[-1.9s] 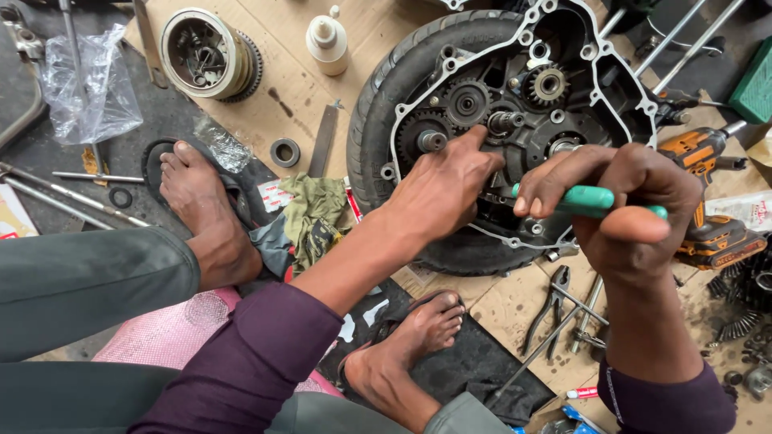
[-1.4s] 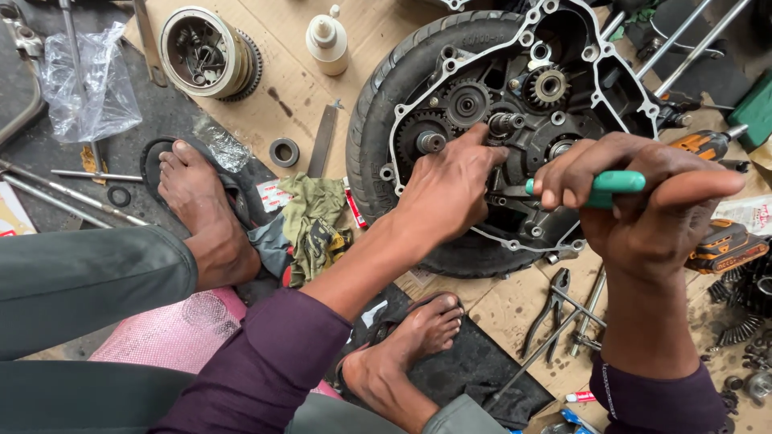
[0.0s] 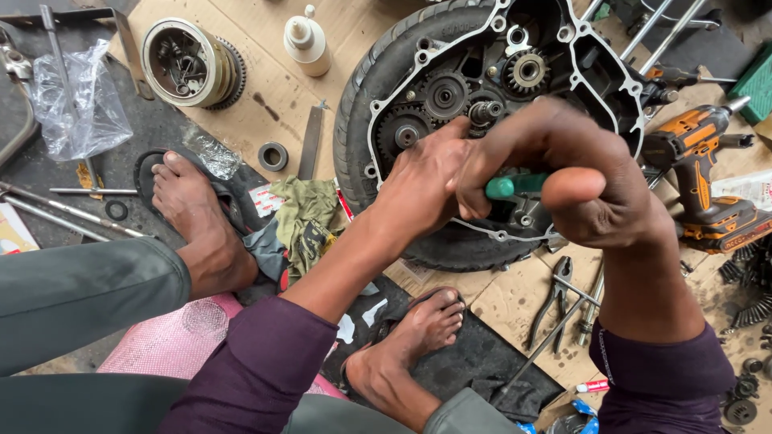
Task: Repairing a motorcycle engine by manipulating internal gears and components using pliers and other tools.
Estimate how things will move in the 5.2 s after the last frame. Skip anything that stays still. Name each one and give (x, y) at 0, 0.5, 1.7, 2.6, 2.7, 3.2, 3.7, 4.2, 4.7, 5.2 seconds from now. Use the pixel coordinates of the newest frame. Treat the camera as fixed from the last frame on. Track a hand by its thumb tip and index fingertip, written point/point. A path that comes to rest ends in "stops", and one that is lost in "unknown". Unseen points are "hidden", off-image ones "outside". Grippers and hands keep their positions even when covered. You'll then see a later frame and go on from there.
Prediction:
green-handled needle-nose pliers: (513, 186) (545, 162) (569, 173) (559, 215) (565, 233) (446, 238) (429, 235) (428, 231) (450, 219) (434, 225)
left hand: (475, 188)/(482, 147) (463, 185)/(481, 166) (457, 196)/(488, 149) (484, 216)/(505, 191) (478, 223)/(512, 187) (436, 253)/(480, 213) (434, 244)/(465, 207) (440, 238)/(464, 204) (443, 185)/(453, 138) (446, 188)/(457, 149)
right hand: (580, 212)/(500, 173) (642, 144)/(509, 178) (636, 120)/(571, 166) (514, 193)/(504, 225) (500, 211)/(496, 237) (413, 310)/(409, 297) (387, 289)/(379, 274) (386, 284)/(371, 267) (401, 264)/(396, 256) (392, 280)/(380, 264)

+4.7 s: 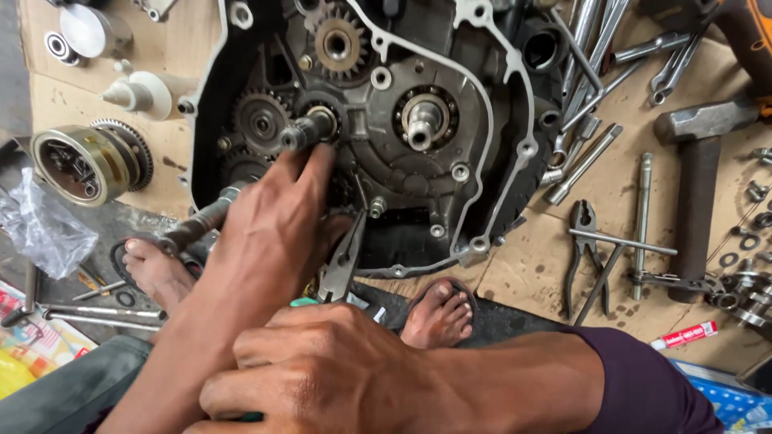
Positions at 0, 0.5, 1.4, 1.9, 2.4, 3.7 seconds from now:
green-handled needle-nose pliers: (330, 292) (325, 298) outside hidden hidden (564, 296)
left hand: (342, 219)/(323, 158) (342, 225)/(329, 174) (333, 226)/(339, 195) (332, 240)/(323, 206) (341, 234)/(339, 214) (370, 235)/(367, 222)
right hand: (232, 431)/(241, 405) (250, 430)/(239, 410) outside outside/(200, 377) outside/(228, 390) (547, 256)/(550, 254)

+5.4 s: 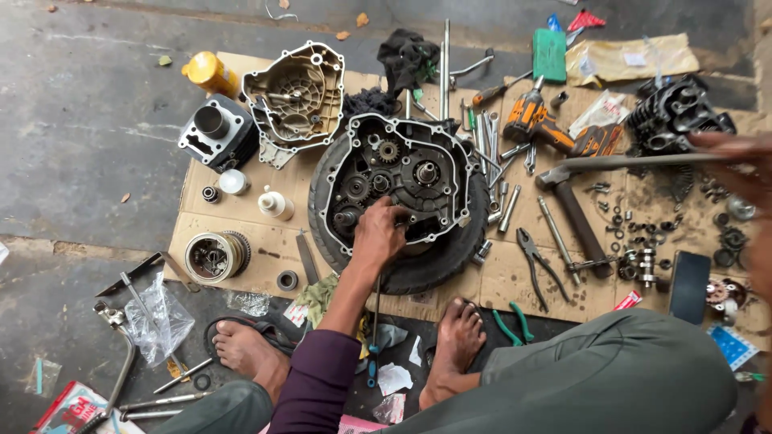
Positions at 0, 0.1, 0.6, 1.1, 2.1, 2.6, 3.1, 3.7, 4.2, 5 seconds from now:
metal T-handle socket wrench: (657, 160) (633, 158) (498, 149) (465, 187) (447, 193) (452, 239) (469, 207) (465, 181) (482, 191) (489, 200)
left hand: (402, 225)/(404, 210) (405, 225)/(405, 208) (430, 219)/(435, 189) (431, 220)/(437, 207) (428, 210)/(454, 138) (391, 223)/(415, 172) (453, 215)/(462, 196) (432, 215)/(463, 181) (457, 220)/(474, 184) (445, 219)/(456, 216)
right hand: (711, 149)/(686, 155) (650, 143)/(639, 145) (472, 176)/(456, 182) (451, 202)/(432, 208) (457, 202)/(475, 192) (417, 220)/(443, 205) (456, 207)/(476, 177) (457, 202)/(453, 183) (456, 205)/(463, 192) (458, 204)/(458, 188)

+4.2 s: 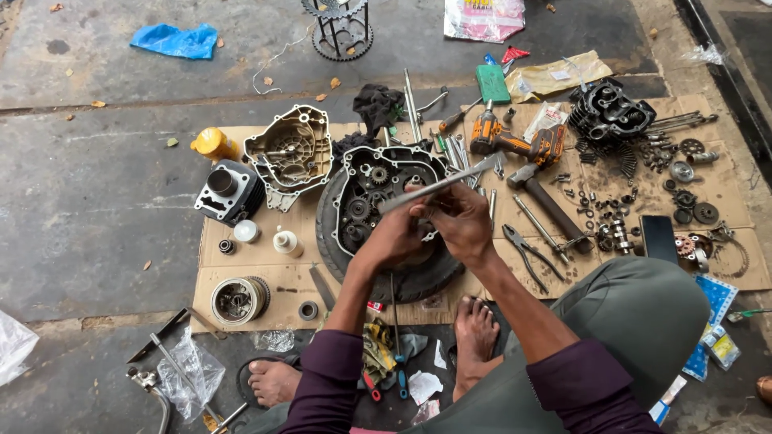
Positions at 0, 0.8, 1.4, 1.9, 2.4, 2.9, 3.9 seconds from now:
metal T-handle socket wrench: (434, 190) (440, 195) (451, 202) (435, 196) (419, 179) (519, 138) (508, 197)
left hand: (424, 227)/(432, 193) (415, 229)/(423, 225) (416, 218)/(421, 214) (422, 212)/(420, 207) (405, 226)/(416, 209) (375, 247)/(378, 237) (384, 245)/(390, 222)
right hand: (418, 209)/(421, 197) (416, 204)/(414, 191) (417, 203)/(422, 192) (412, 205)/(418, 192) (416, 208)/(411, 203) (493, 145)/(482, 142) (495, 223)/(500, 213)

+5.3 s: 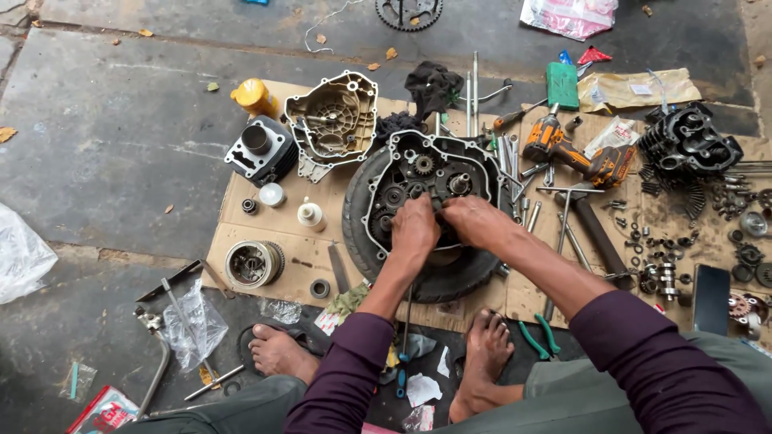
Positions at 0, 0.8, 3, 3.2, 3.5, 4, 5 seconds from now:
left hand: (427, 215)/(428, 208) (429, 218)/(414, 215) (400, 217)/(403, 209) (398, 211)/(401, 208) (396, 200)/(393, 198) (414, 182)/(390, 190) (403, 204)/(406, 206)
right hand: (462, 221)/(453, 219) (458, 231)/(449, 226) (422, 228)/(417, 219) (449, 219)/(433, 219) (418, 218)/(412, 208) (422, 200)/(422, 190) (438, 207)/(418, 200)

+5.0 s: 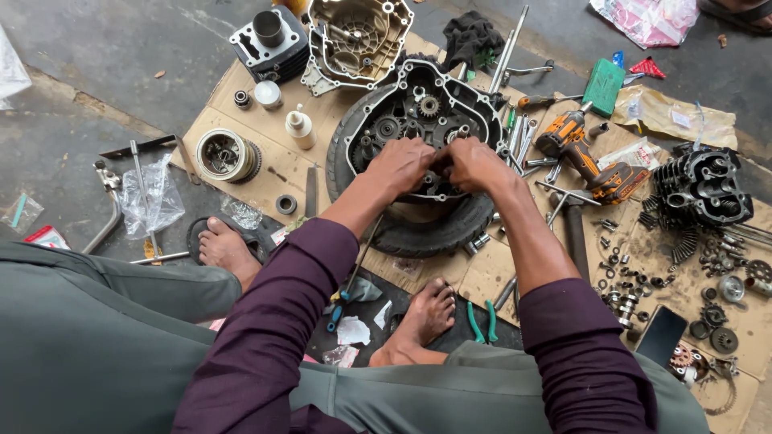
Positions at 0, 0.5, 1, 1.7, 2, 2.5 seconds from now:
left hand: (422, 160)/(424, 163) (424, 164)/(423, 170) (425, 170)/(427, 171) (408, 180)/(416, 176) (416, 165)/(416, 161) (412, 159)/(420, 157)
right hand: (457, 173)/(439, 160) (455, 171)/(447, 165) (445, 174)/(441, 162) (432, 169)/(437, 162) stops

